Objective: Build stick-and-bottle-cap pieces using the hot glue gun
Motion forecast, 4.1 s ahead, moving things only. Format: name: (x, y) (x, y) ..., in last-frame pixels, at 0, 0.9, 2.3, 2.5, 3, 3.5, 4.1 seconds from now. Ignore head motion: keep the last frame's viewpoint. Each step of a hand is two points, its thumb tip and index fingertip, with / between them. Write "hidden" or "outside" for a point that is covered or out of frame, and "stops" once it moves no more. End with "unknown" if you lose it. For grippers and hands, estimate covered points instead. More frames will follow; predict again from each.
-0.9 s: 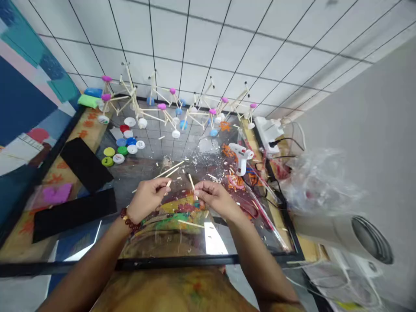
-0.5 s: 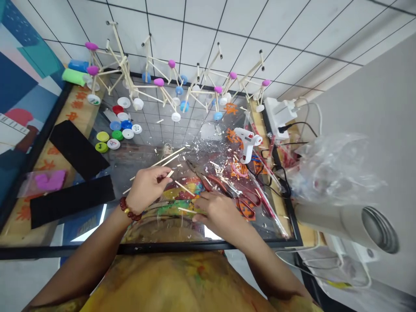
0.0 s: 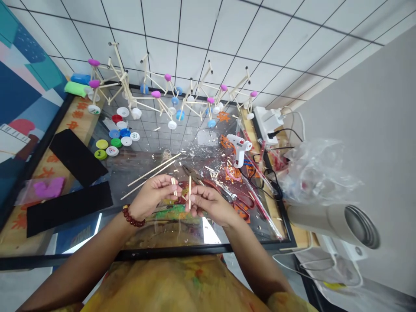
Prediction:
red-handled scissors: (237, 201) (237, 201) hidden (238, 202) (244, 218) (203, 212) (196, 212)
short wooden stick: (175, 186) (178, 190) (180, 191) (178, 189) (178, 189) (183, 194) hidden
medium wooden stick: (190, 191) (184, 184) (184, 187) (183, 186) (182, 185) (189, 191) (193, 200)
left hand: (182, 187)/(178, 184) (185, 194)/(186, 192) (187, 193)/(187, 195) (185, 191)/(185, 191) (186, 191)/(185, 191) (185, 198)/(187, 207) (185, 206)/(183, 220)
right hand: (189, 196)/(188, 201) (181, 195)/(183, 192) (208, 198)/(210, 188) (242, 207)/(242, 197) (244, 225)/(243, 222) (195, 215)/(207, 207) (197, 215)/(200, 213)

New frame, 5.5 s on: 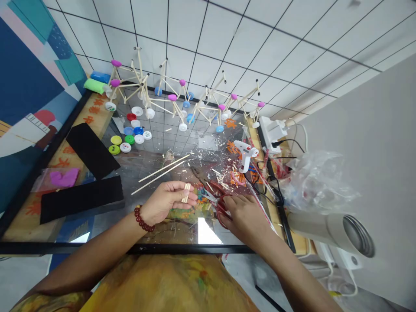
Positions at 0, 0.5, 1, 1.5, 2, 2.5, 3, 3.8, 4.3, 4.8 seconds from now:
red-handled scissors: (218, 204) (205, 224) (210, 223) stops
short wooden stick: (187, 190) (186, 185) (188, 188) (187, 192) (189, 192) (169, 170) (180, 179) (172, 175) (174, 184) (171, 185)
short wooden stick: (185, 190) (184, 185) (186, 187) (186, 192) (187, 191) (166, 169) (179, 179) (174, 176) (176, 186) (175, 189)
left hand: (194, 191)/(193, 191) (194, 187)/(190, 186) (196, 190)/(192, 190) (196, 192)/(195, 192) (198, 196)/(196, 196) (176, 170)/(174, 167) (189, 182)/(186, 179) (173, 178)/(175, 179) (173, 181)/(176, 181) (171, 173)/(170, 174)
right hand: (219, 210)/(224, 207) (210, 221)/(208, 214) (208, 202)/(200, 197) (192, 187)/(188, 188) (185, 173)/(187, 180) (167, 137)/(165, 138) (220, 179)/(219, 176) (217, 206)/(215, 201) (214, 190)/(212, 185) (184, 189)/(182, 192)

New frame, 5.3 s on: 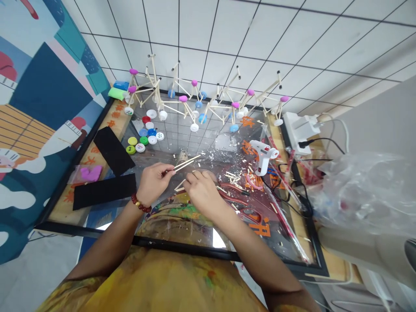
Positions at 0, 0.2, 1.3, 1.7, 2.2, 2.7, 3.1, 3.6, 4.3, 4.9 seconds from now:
white hot glue gun: (264, 154) (264, 154) (264, 154) (263, 152) (263, 160) (226, 180) (224, 181) (228, 183) (229, 183) (237, 184)
white bottle cap: (153, 140) (153, 140) (154, 141) (171, 143) (197, 164) (198, 169) (199, 171) (200, 173) (201, 173) (198, 166)
left hand: (174, 171)/(176, 171) (163, 163)/(164, 161) (153, 144)/(149, 141) (177, 149)/(169, 141) (202, 173)/(196, 163) (201, 175)/(199, 164) (202, 178)/(201, 167) (199, 170)/(206, 168) (201, 178)/(204, 168) (197, 168)/(201, 160)
right hand: (188, 187)/(188, 189) (202, 180)/(199, 180) (199, 192)/(201, 184) (262, 167)/(275, 160) (264, 168)/(261, 162) (229, 189)/(230, 179) (228, 190)/(228, 178) (231, 192)/(231, 180) (231, 193)/(232, 181) (239, 194)/(240, 181)

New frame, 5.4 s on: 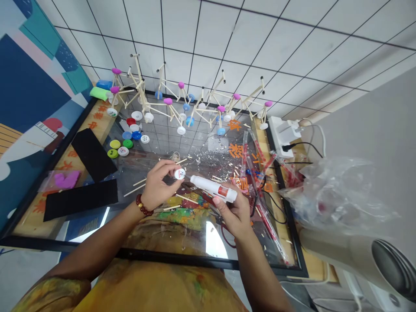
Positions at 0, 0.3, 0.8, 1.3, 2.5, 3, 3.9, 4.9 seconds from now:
white hot glue gun: (214, 189) (211, 189) (210, 191) (213, 191) (215, 192) (219, 190) (207, 191) (229, 178)
white bottle cap: (179, 174) (181, 176) (181, 179) (182, 178) (183, 178) (179, 171) (182, 180) (162, 164)
left hand: (182, 178)/(182, 170) (180, 179)/(185, 171) (180, 182)/(189, 175) (183, 183)/(189, 172) (181, 178)/(188, 171) (178, 171)/(183, 164) (182, 184)/(187, 177) (163, 169)/(164, 165)
right hand: (215, 199)/(217, 187) (212, 199)/(215, 186) (212, 200)/(213, 188) (213, 201)/(215, 189) (215, 202)/(218, 189) (219, 201)/(222, 188) (209, 201)/(210, 189) (231, 186)/(231, 178)

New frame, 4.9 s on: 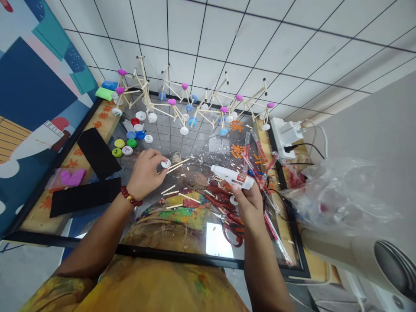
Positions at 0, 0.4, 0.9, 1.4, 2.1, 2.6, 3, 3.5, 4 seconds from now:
white hot glue gun: (232, 178) (229, 178) (219, 181) (218, 183) (221, 183) stops
short wooden stick: (168, 189) (176, 180) (184, 169) (187, 174) stops
left hand: (166, 168)/(167, 164) (174, 191)/(171, 197) (186, 174)/(183, 170) (191, 178)/(187, 177) (190, 180)/(187, 179) (189, 182)/(187, 180) (189, 182)/(186, 180) (189, 183)/(186, 180) (191, 180)/(187, 183)
right hand: (234, 185)/(234, 178) (230, 188)/(232, 179) (221, 190)/(223, 178) (220, 193)/(222, 180) (223, 193)/(227, 181) stops

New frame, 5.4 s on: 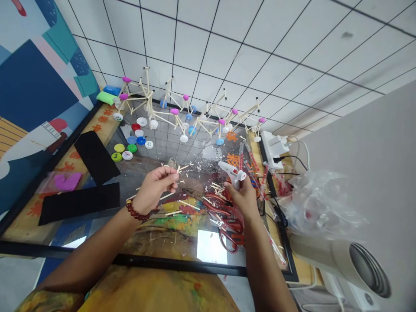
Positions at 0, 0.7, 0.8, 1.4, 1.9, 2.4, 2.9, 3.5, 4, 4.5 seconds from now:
white bottle cap: (168, 169) (168, 169) (168, 169) (166, 169) (170, 169) (187, 187) (191, 192) (191, 193) stops
short wooden stick: (177, 171) (186, 181) (188, 183) (196, 189) (197, 190) (197, 191) (197, 195) (197, 196) stops
left hand: (181, 175)/(177, 175) (190, 185)/(188, 184) (192, 187)/(189, 186) (170, 176)/(171, 157) (170, 173)/(172, 166) (186, 191)/(193, 183) (190, 195)/(195, 190) (191, 196)/(195, 192) (193, 201)/(196, 197) (193, 200)/(196, 196)
right hand: (225, 183)/(233, 176) (208, 209)/(210, 212) (202, 206)/(200, 205) (198, 196)/(196, 198) (204, 195)/(199, 193) (206, 199)/(201, 192) (202, 201)/(197, 194) (201, 203)/(196, 196) stops

